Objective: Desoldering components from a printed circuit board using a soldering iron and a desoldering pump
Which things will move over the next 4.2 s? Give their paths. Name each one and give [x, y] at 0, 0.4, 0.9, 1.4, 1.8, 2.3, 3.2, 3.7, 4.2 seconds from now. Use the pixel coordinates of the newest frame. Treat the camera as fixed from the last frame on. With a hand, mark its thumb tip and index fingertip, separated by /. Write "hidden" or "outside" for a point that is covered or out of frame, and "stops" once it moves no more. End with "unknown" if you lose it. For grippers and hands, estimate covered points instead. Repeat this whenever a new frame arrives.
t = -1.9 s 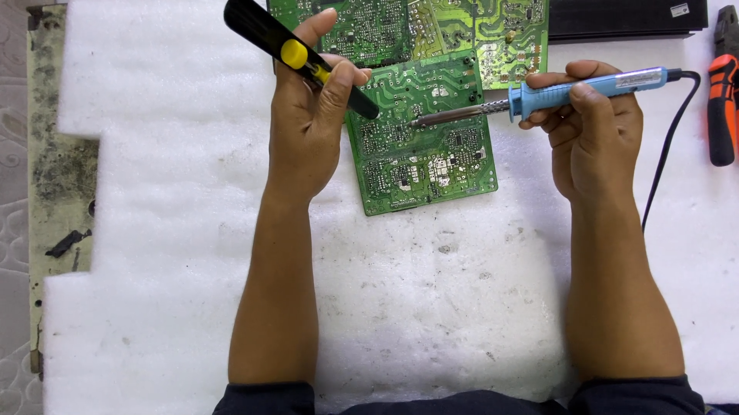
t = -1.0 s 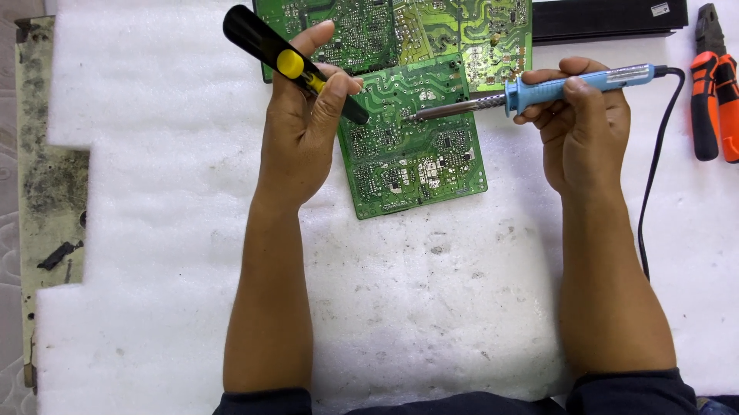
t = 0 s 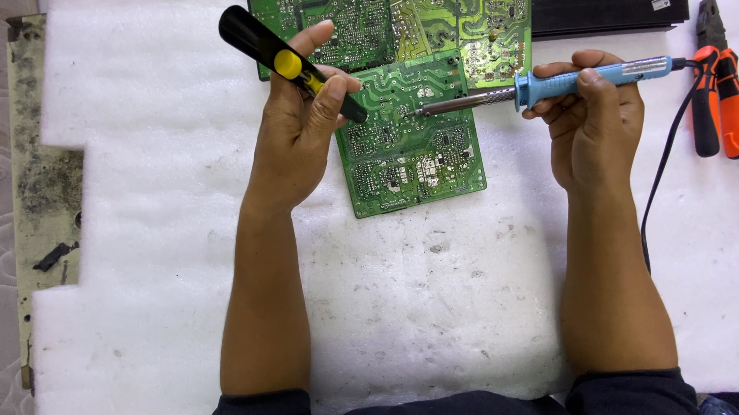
blue soldering iron: [545, 89] [543, 88] [544, 89] [551, 88] [551, 91] [514, 139] [552, 88] [554, 102] [551, 87]
left hand: [337, 84]/[326, 32] [336, 84]/[325, 32] [338, 84]/[326, 32] [336, 82]/[325, 30] [337, 83]/[326, 30] [349, 87]/[335, 31] stops
right hand: [583, 73]/[579, 61] [580, 73]/[577, 61] [582, 74]/[581, 63] [588, 73]/[587, 61] [587, 76]/[590, 65] [536, 148]/[546, 124] [589, 73]/[586, 63] [597, 84]/[598, 71] [586, 67]/[581, 58]

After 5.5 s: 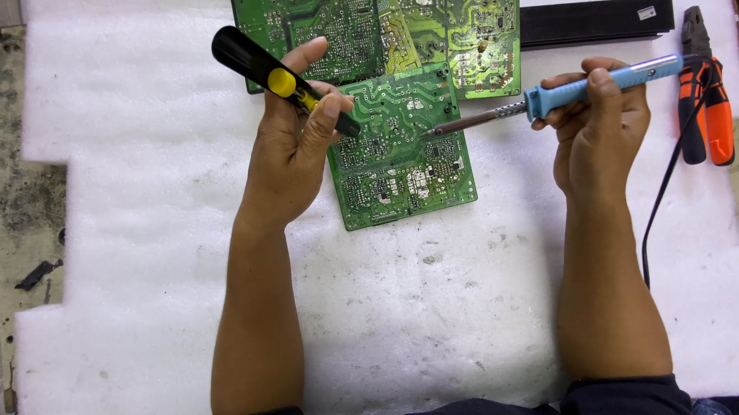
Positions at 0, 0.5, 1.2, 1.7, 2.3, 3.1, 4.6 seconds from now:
blue soldering iron: [555, 98] [540, 96] [548, 99] [534, 100] [511, 106] [559, 101] [573, 89]
right hand: [597, 70]/[589, 69] [582, 71]/[572, 71] [586, 70]/[577, 72] [568, 74]/[557, 75] [550, 78]/[539, 80] [603, 70]/[593, 72] [620, 73]/[612, 64]

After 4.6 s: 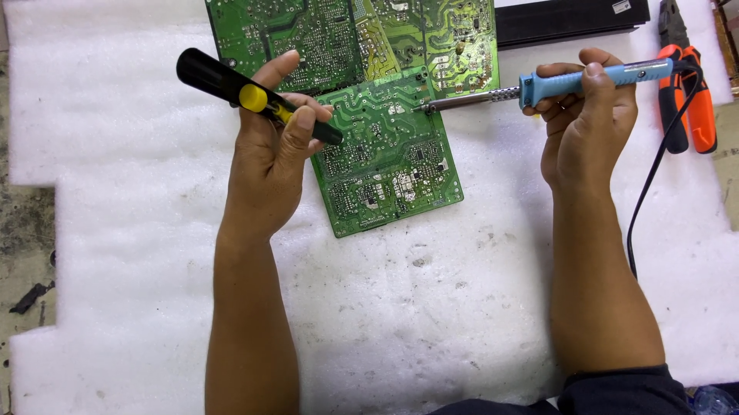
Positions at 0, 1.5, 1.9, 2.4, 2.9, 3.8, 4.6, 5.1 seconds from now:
black and yellow desoldering pump: [260, 100] [264, 100] [176, 123] [161, 168] [175, 140] [269, 109] [308, 141] [278, 132]
blue soldering iron: [550, 86] [542, 95] [538, 91] [515, 109] [560, 96] [516, 112] [499, 155] [493, 146]
left hand: [305, 114]/[291, 60] [311, 111]/[293, 59] [130, 172]/[242, 152] [48, 202]/[215, 206] [163, 137]/[192, 84] [303, 116]/[287, 84] [314, 135]/[336, 119] [283, 124]/[300, 108]
right hand: [594, 68]/[586, 60] [583, 79]/[579, 68] [581, 75]/[568, 71] [556, 98]/[554, 90] [608, 76]/[595, 69] [561, 76]/[549, 77] [544, 140]/[540, 118] [541, 130]/[532, 112]

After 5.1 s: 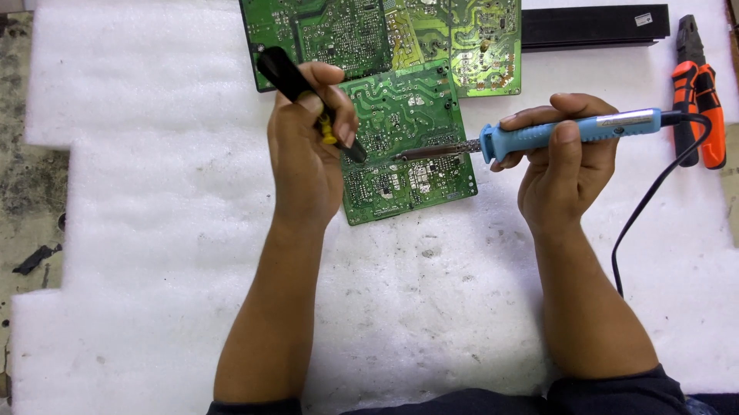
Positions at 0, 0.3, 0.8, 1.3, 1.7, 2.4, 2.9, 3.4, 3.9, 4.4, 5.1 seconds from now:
black and yellow desoldering pump: [313, 106] [240, 100] [251, 105] [300, 112] [317, 116] [282, 153] [302, 147] [299, 142] [276, 106] [306, 112] [330, 114]
blue soldering iron: [517, 139] [501, 140] [534, 128] [520, 133] [521, 134] [607, 105] [597, 108] [609, 107] [531, 141] [515, 154] [515, 135]
small green circuit board: [398, 143] [398, 143] [398, 143] [398, 143] [398, 143] [398, 143] [396, 137] [393, 127] stops
left hand: [318, 99]/[337, 85] [218, 94]/[266, 70] [227, 99]/[280, 76] [284, 100]/[332, 91] [314, 107]/[355, 105] [331, 137]/[306, 140] [333, 143]/[318, 140] [329, 131]/[310, 107] [222, 102]/[302, 72] [302, 99]/[347, 99] [341, 108]/[372, 111]
right hand: [568, 125]/[559, 108] [549, 127]/[539, 109] [586, 105]/[571, 89] [570, 101]/[552, 89] [565, 102]/[553, 89] [675, 86]/[657, 68] [664, 90]/[651, 75] [672, 101]/[669, 85] [581, 124]/[578, 108] [546, 145]/[555, 124] [553, 120]/[552, 97]

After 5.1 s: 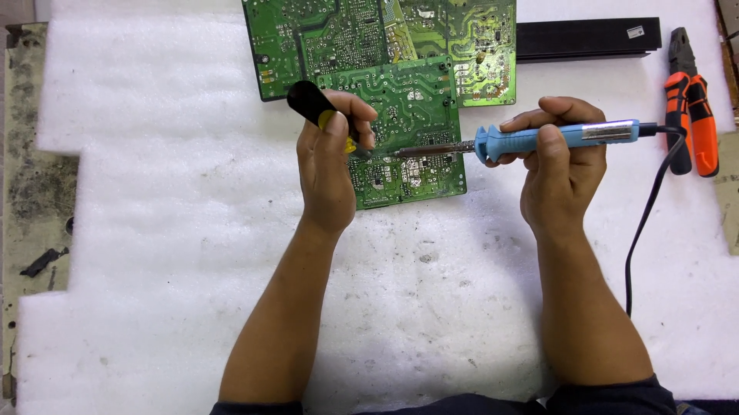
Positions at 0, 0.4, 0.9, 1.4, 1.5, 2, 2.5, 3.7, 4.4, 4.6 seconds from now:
black and yellow desoldering pump: [330, 121] [324, 111] [297, 110] [305, 109] [308, 111] [312, 111] [313, 110] [289, 107] [258, 105] [261, 105]
blue soldering iron: [509, 142] [507, 141] [492, 146] [488, 145] [488, 147] [488, 149] [482, 155] [495, 132] [492, 130] [487, 127]
left hand: [340, 116]/[371, 118] [328, 109]/[368, 111] [289, 97]/[346, 104] [304, 102]/[358, 109] [309, 104]/[360, 111] [318, 106]/[361, 116] [318, 106]/[361, 115] [279, 93]/[340, 103] [241, 92]/[309, 94] [242, 95]/[310, 96]
right hand: [546, 128]/[545, 106] [547, 126]/[543, 106] [528, 130]/[523, 110] [523, 133]/[520, 110] [524, 135]/[520, 112] [523, 138]/[522, 119] [511, 149]/[514, 127] [525, 110]/[515, 114] [530, 103]/[514, 107] [526, 103]/[511, 105]

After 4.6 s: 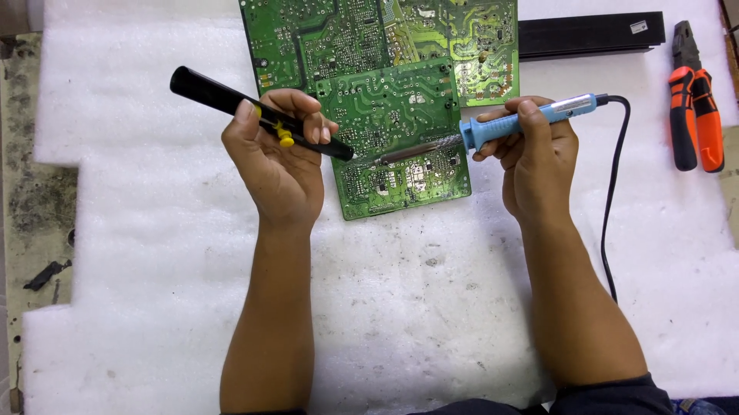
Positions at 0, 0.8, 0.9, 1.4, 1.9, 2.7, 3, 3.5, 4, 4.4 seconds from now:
black and yellow desoldering pump: [262, 115] [267, 116] [270, 118] [274, 116] [239, 113] [250, 112] [238, 113] [246, 116] [267, 115] [312, 136]
blue soldering iron: [491, 129] [495, 121] [493, 124] [479, 130] [461, 137] [468, 145] [467, 137] [475, 138] [490, 134] [521, 122]
left hand: [243, 106]/[312, 104] [249, 107]/[315, 104] [254, 107]/[318, 104] [264, 108]/[323, 105] [226, 102]/[297, 106] [236, 95]/[300, 104] [221, 98]/[291, 104] [229, 100]/[298, 104] [250, 100]/[319, 109] [335, 141]/[316, 141]
right hand: [530, 104]/[515, 106] [532, 99]/[527, 92] [530, 100]/[524, 93] [515, 105]/[509, 98] [499, 113]/[490, 104] [507, 117]/[498, 108] [509, 113]/[498, 104] [515, 112]/[503, 104] [532, 105]/[519, 96] [567, 90]/[553, 86]

